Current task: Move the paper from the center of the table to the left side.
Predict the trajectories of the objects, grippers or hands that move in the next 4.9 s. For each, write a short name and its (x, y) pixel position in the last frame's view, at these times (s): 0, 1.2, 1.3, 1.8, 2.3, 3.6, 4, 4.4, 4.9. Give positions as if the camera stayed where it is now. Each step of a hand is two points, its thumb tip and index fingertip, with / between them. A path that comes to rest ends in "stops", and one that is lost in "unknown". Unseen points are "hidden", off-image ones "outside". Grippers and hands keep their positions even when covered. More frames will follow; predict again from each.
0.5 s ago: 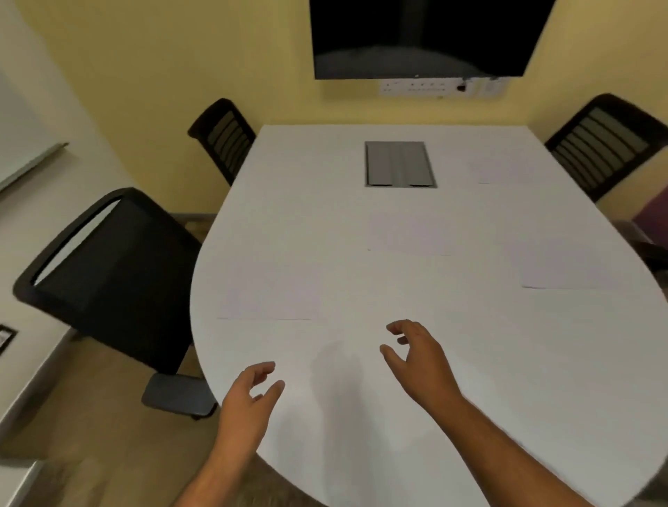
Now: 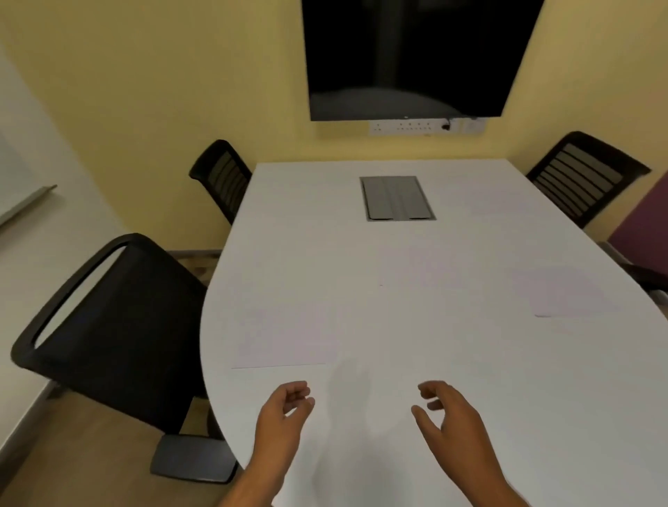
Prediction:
left hand: (308, 399)/(305, 385) (125, 349)/(142, 319) (124, 326)/(144, 299) (138, 286)/(161, 263) (133, 270)/(153, 258) (198, 226)/(202, 222) (229, 232)/(236, 231) (254, 205)/(259, 206) (308, 190)/(314, 190)
right hand: (411, 406)/(415, 389) (177, 350)/(210, 328) (171, 344)/(205, 323) (169, 312)/(202, 301) (126, 298)/(159, 294) (202, 253)/(216, 260) (221, 244)/(229, 254) (239, 226)/(245, 233) (301, 217)/(311, 224)

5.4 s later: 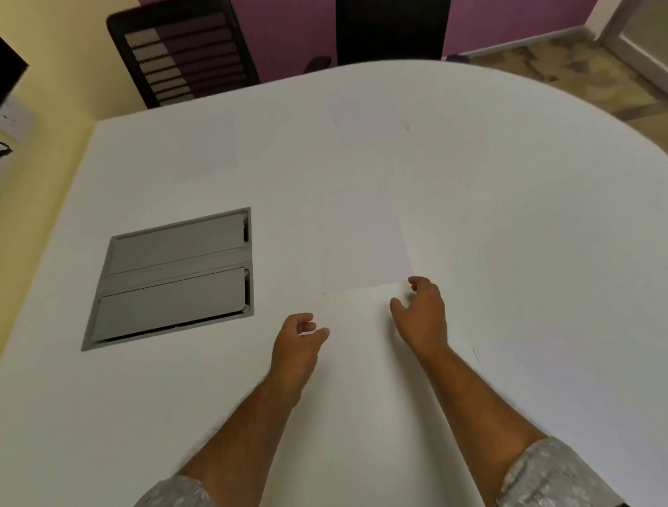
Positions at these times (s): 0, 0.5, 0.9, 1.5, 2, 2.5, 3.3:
white sheet of paper: (362, 238) (362, 238) (353, 235) (324, 310) (177, 478) outside outside
left hand: (325, 326)/(312, 313) (343, 310)/(330, 281) (342, 312)/(333, 283) (290, 358)/(285, 353) outside outside outside
right hand: (395, 299)/(412, 280) (392, 278)/(415, 269) (384, 270)/(401, 258) (352, 366)/(350, 353) outside outside outside

